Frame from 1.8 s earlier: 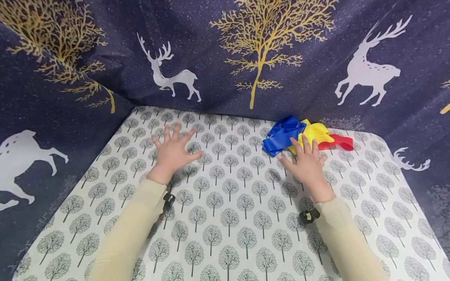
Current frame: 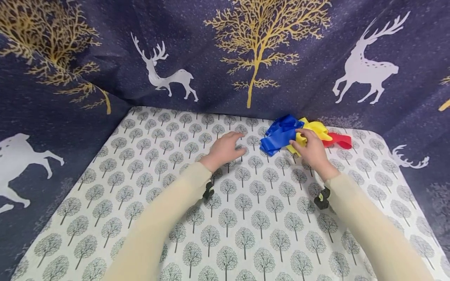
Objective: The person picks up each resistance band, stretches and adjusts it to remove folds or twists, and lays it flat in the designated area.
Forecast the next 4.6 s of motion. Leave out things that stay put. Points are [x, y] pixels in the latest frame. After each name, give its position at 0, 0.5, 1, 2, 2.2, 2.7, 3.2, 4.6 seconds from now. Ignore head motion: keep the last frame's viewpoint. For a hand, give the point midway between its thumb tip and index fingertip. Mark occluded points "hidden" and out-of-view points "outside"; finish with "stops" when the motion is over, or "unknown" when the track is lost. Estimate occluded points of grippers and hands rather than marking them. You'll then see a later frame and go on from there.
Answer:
blue resistance band: [277, 138] [277, 138] [278, 139] [268, 150] [263, 153] [260, 153] [259, 159] [233, 162]
left hand: [245, 141] [257, 141] [266, 141] [253, 152] [248, 155] [258, 162] [245, 172] [211, 163]
right hand: [294, 136] [294, 132] [293, 131] [280, 145] [274, 151] [264, 157] [270, 147] [258, 157]

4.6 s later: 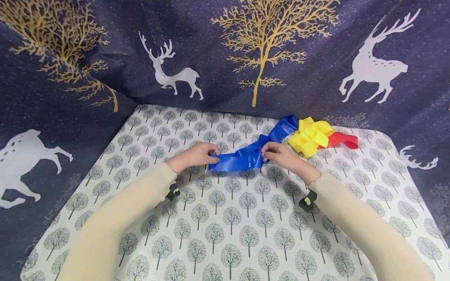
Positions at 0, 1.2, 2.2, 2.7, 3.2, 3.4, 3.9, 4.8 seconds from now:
blue resistance band: [238, 161] [237, 167] [237, 174] [236, 183] [235, 183] [235, 184] [235, 188] [231, 203]
left hand: [216, 162] [205, 163] [194, 168] [193, 169] [189, 170] [189, 174] [187, 181] [179, 198]
right hand: [263, 156] [269, 174] [281, 184] [278, 186] [278, 187] [278, 187] [283, 191] [281, 208]

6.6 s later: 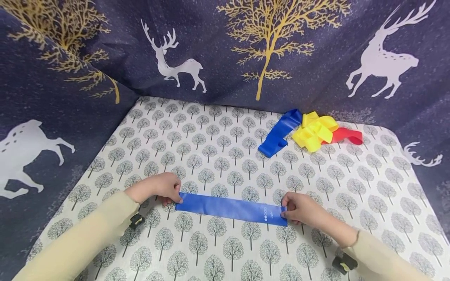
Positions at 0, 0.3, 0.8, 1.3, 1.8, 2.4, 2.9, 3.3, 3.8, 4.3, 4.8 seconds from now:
blue resistance band: [279, 133] [279, 133] [279, 133] [279, 133] [279, 133] [279, 133] [279, 133] [279, 133] [279, 134] [276, 136] [265, 146]
left hand: [176, 202] [176, 199] [180, 187] [188, 177] [197, 165] [215, 141] [231, 137] [241, 141] [252, 146] [258, 148] [256, 148]
right hand: [282, 215] [283, 212] [280, 202] [279, 188] [280, 175] [286, 147] [288, 140] [284, 141] [282, 140] [273, 145] [259, 162]

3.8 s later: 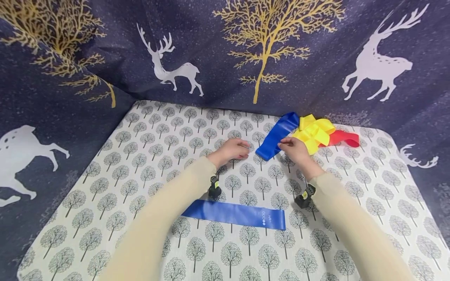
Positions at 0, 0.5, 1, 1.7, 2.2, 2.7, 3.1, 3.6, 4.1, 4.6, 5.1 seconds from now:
blue resistance band: [276, 137] [273, 140] [262, 149] [249, 166] [245, 175] [244, 174] [243, 171] [244, 167] [243, 170] [243, 170] [239, 169]
left hand: [250, 149] [256, 151] [253, 151] [250, 148] [237, 153] [224, 156] [218, 155] [212, 151] [204, 158] [201, 162] [191, 157]
right hand: [279, 143] [270, 148] [256, 165] [251, 186] [269, 167] [270, 165] [277, 168] [281, 171] [285, 171] stops

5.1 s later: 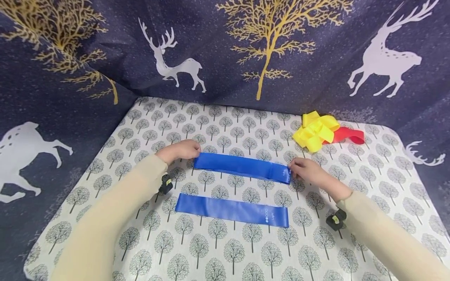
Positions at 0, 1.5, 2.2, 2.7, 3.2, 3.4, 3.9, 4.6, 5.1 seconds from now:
blue resistance band: [243, 167] [240, 167] [245, 171] [245, 170] [242, 170] [242, 169] [237, 169] [238, 174] [236, 174]
right hand: [288, 170] [280, 171] [271, 166] [274, 170] [263, 168] [269, 171] [283, 177] [279, 177] [279, 179]

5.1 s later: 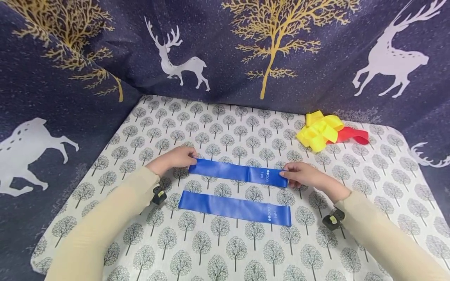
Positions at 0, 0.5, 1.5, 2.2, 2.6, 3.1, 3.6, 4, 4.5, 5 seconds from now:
blue resistance band: [239, 173] [234, 171] [238, 165] [246, 170] [244, 171] [242, 172] [241, 173] [240, 178] [238, 184] [237, 186]
left hand: [192, 162] [220, 154] [231, 148] [199, 154] [198, 163] [198, 162] [196, 164] [193, 168] [190, 176] [189, 179]
right hand: [282, 178] [267, 172] [271, 182] [294, 187] [288, 182] [287, 178] [285, 176] [284, 183] [283, 189] [282, 190]

